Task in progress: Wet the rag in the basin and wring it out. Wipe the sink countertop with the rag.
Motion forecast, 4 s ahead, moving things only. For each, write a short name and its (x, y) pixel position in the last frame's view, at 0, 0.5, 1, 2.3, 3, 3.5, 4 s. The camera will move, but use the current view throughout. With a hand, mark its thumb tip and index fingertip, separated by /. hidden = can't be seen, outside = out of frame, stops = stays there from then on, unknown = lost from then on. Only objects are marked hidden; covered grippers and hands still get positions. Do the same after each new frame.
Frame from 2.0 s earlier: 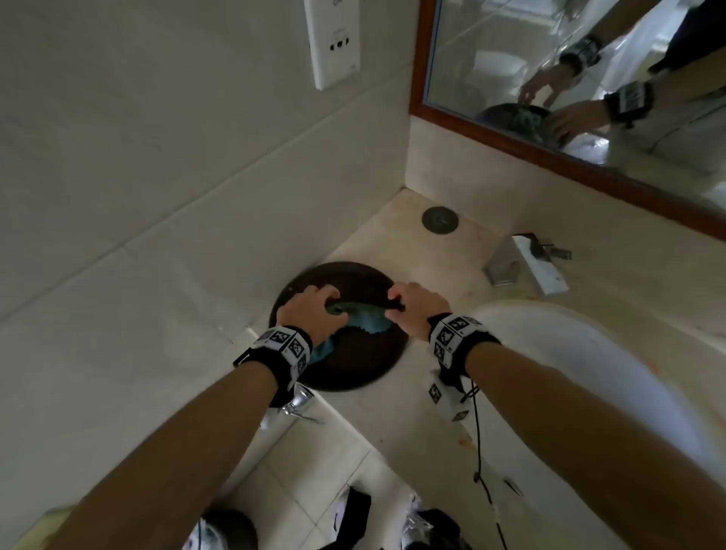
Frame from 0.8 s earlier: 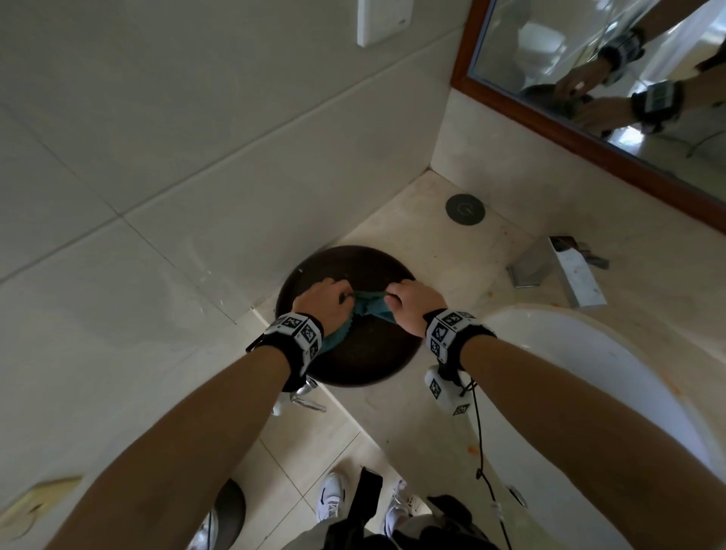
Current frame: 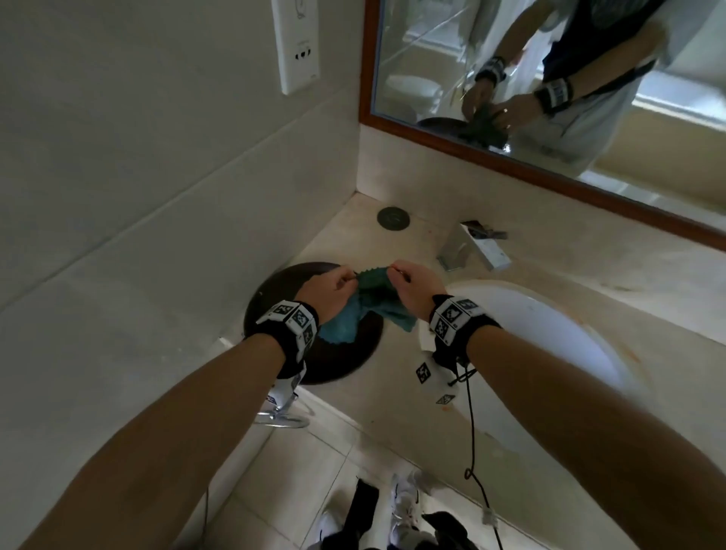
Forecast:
green rag: (369, 299) (445, 330) (583, 367) (666, 435) (672, 436) (628, 429) (634, 437)
left hand: (357, 282)/(356, 288) (447, 321)/(441, 313) (549, 336)/(539, 339) (683, 412)/(694, 416) (637, 420)/(654, 414) (601, 400)/(609, 395) (592, 392)/(592, 390)
right hand: (389, 270)/(392, 284) (479, 279)/(479, 300) (626, 309)/(632, 336) outside/(686, 442) (705, 420)/(704, 430) (643, 420)/(655, 417) (632, 438)/(647, 433)

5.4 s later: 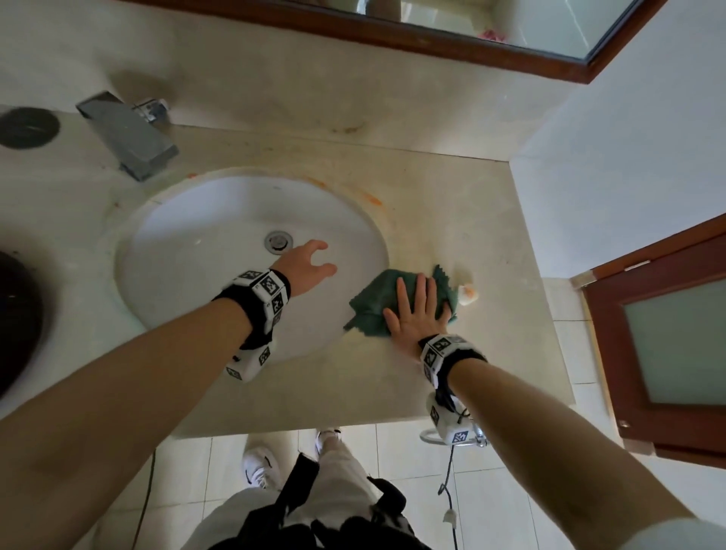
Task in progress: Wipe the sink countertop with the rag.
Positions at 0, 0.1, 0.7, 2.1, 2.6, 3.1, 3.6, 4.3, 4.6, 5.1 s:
green rag: (397, 298) (396, 300) (388, 214) (397, 241) (358, 194) (394, 257) (362, 203) (320, 177) (368, 206) (319, 176)
left hand: (336, 265)/(327, 244) (335, 264)/(325, 244) (334, 236)/(320, 223) (328, 223)/(309, 222) (309, 210)/(294, 216) (318, 228)/(299, 225) (282, 205)/(265, 206) (278, 193)/(260, 192) (289, 199)/(270, 194) (262, 203)/(244, 196)
right hand: (386, 309)/(401, 279) (385, 310)/(400, 280) (386, 224)/(393, 199) (387, 250)/(398, 224) (356, 202)/(362, 178) (384, 268)/(399, 240) (360, 217)/(364, 187) (325, 192)/(319, 165) (361, 219)/(368, 192) (317, 184)/(317, 157)

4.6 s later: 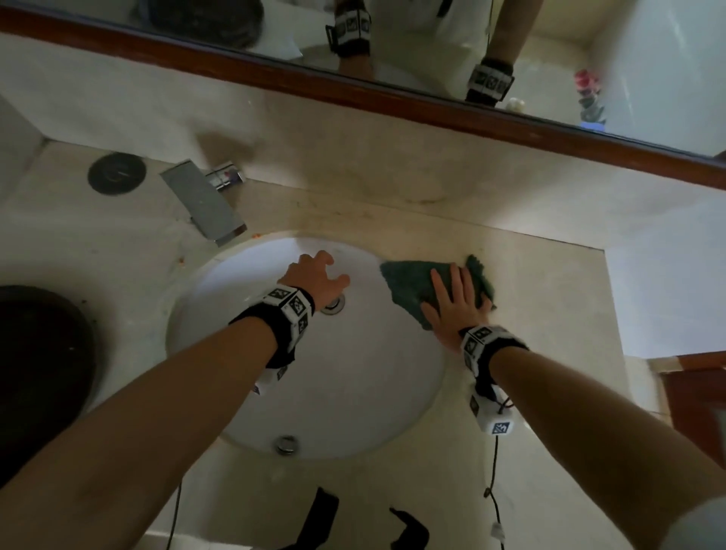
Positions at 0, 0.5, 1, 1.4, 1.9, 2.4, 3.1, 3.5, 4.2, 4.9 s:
green rag: (432, 287) (384, 246) (365, 243) (416, 274) (357, 235) (279, 227) (289, 226) (243, 243) (188, 286) (158, 380)
left hand: (349, 275)/(330, 262) (320, 273)/(303, 259) (309, 275)/(295, 259) (316, 272)/(302, 256) (262, 271)/(247, 257) (215, 272)/(200, 257) (186, 278)/(167, 254) (149, 293)/(123, 266) (102, 332)/(74, 303) (69, 359)/(46, 323)
right hand: (423, 302)/(434, 270) (380, 255)/(385, 224) (370, 256)/(370, 226) (413, 287)/(418, 256) (357, 246)/(358, 217) (280, 240)/(273, 210) (288, 234)/(284, 208) (245, 246)/(250, 225) (182, 289)/(175, 261) (143, 389)/(157, 339)

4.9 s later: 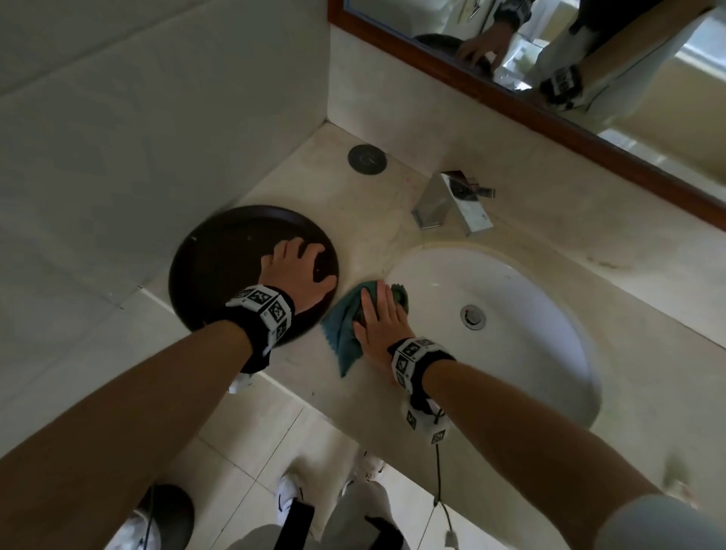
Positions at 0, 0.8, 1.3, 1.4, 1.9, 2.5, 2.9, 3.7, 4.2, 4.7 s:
green rag: (361, 320) (381, 244) (357, 303) (353, 319) (350, 376) (359, 279) (351, 320) (367, 366) (364, 280) (355, 336)
left hand: (333, 276)/(320, 245) (333, 250)/(320, 225) (306, 290)/(298, 257) (306, 301)/(300, 269) (340, 313)/(334, 279) (337, 264)/(326, 236) (336, 296)/(329, 264) (353, 306)/(350, 274) (341, 275)/(331, 246) (341, 305)/(336, 271)
right hand: (354, 321)/(367, 289) (376, 246)/(388, 222) (342, 315)/(361, 285) (337, 331)/(357, 300) (351, 382)/(367, 344) (360, 280)/(369, 252) (355, 327)/(369, 296) (365, 366)/(385, 335) (374, 277)/(385, 252) (364, 345)/(378, 313)

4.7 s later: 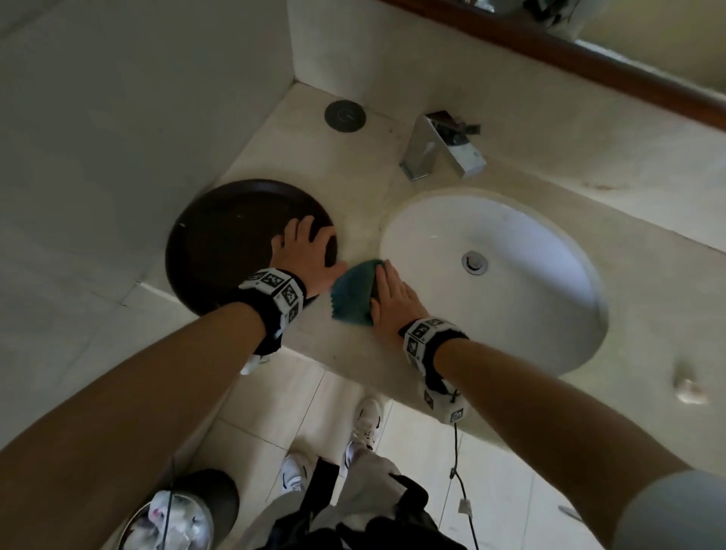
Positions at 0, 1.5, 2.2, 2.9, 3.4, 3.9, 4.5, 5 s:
green rag: (362, 290) (425, 354) (561, 353) (561, 364) (488, 371) (591, 326) (626, 309) (601, 349)
left hand: (343, 261)/(331, 229) (404, 317)/(401, 281) (528, 319)/(521, 289) (469, 311)/(463, 278) (490, 329)/(487, 294) (552, 303)/(545, 274) (554, 295)/(545, 265) (550, 307)/(545, 276)
right hand: (372, 297)/(379, 264) (422, 359)/(438, 328) (562, 364)/(572, 333) (532, 371)/(557, 350) (479, 381)/(502, 353) (575, 339)/(594, 312) (603, 325)/(620, 300) (581, 368)/(602, 341)

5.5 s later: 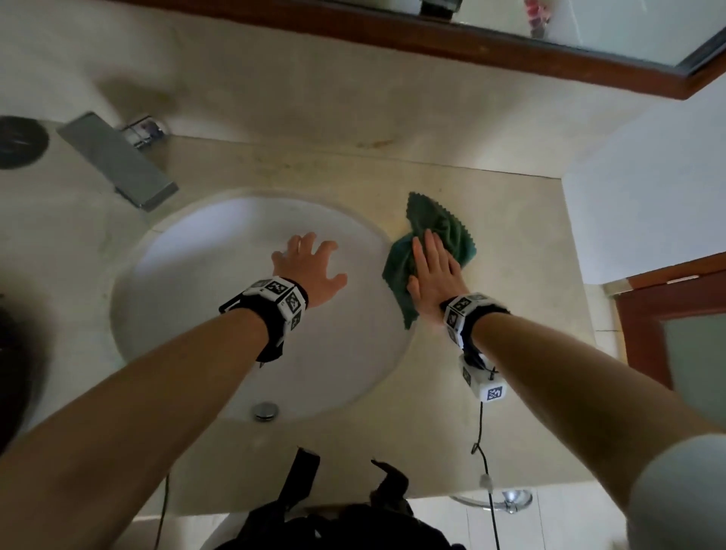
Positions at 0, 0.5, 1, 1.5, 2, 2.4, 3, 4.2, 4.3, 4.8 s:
green rag: (425, 247) (388, 204) (436, 255) (386, 197) (279, 176) (198, 196) (121, 249) (91, 310) (106, 336) (112, 347)
left hand: (345, 274)/(334, 244) (327, 249)/(312, 219) (350, 252)/(338, 220) (291, 240)/(274, 211) (205, 236)/(188, 211) (107, 254)/(81, 221) (23, 294)/(1, 259) (16, 321)/outside (22, 330)/(2, 290) (33, 344)/(18, 302)
right hand: (411, 277)/(419, 239) (380, 232)/(384, 196) (417, 267)/(439, 239) (369, 214)/(382, 184) (265, 192)/(262, 162) (172, 219)/(177, 205) (103, 288)/(98, 263) (106, 345)/(82, 329) (124, 372)/(102, 356) (143, 378)/(110, 365)

